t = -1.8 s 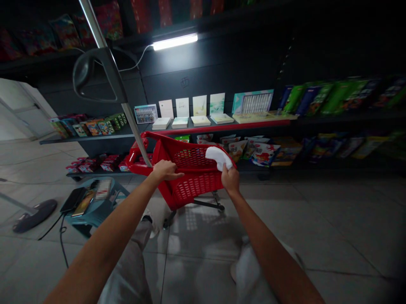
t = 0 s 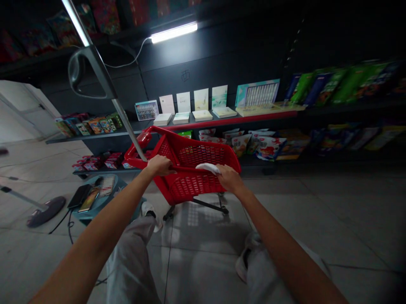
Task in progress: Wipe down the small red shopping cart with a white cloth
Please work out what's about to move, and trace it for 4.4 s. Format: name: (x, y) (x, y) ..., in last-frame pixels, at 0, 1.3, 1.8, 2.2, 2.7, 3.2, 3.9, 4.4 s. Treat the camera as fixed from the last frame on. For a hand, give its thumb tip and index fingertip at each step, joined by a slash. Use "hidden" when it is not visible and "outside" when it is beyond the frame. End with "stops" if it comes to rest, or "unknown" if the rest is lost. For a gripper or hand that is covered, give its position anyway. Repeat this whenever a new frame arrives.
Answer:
white cloth: (208, 168) hidden (190, 176) (191, 180) (188, 192) (189, 193) (185, 196) (192, 196)
left hand: (177, 172)/(169, 169) (163, 171)/(157, 154) (177, 165)/(166, 161) (182, 174)/(178, 170) (175, 173)/(171, 170) (174, 175)/(171, 171) (169, 175)/(171, 172) (165, 173)/(170, 172)

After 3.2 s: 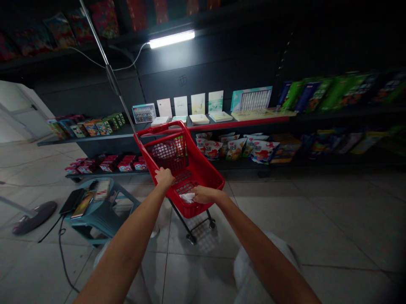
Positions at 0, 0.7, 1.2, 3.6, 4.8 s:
small red shopping cart: (180, 168) (180, 169) (180, 170) (179, 175) (179, 177)
white cloth: (188, 198) (183, 201) (190, 200) (187, 208) (186, 212)
left hand: (172, 179)/(168, 175) (167, 178)/(169, 176) (163, 177)/(168, 176) (161, 177)/(165, 179) (163, 177)/(158, 167)
right hand: (196, 198)/(193, 202) (195, 201)/(193, 204) (200, 200)/(198, 204) (200, 207)/(196, 210) (190, 215)/(190, 213)

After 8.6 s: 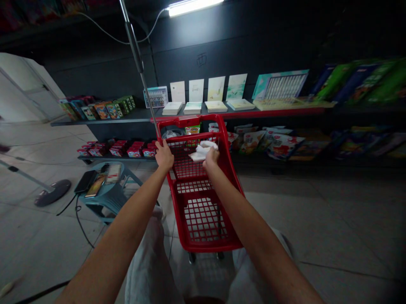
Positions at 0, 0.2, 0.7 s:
white cloth: (204, 150) (217, 136) (177, 149)
right hand: (212, 146)/(209, 142) (217, 142)/(231, 130) (172, 164)/(170, 151)

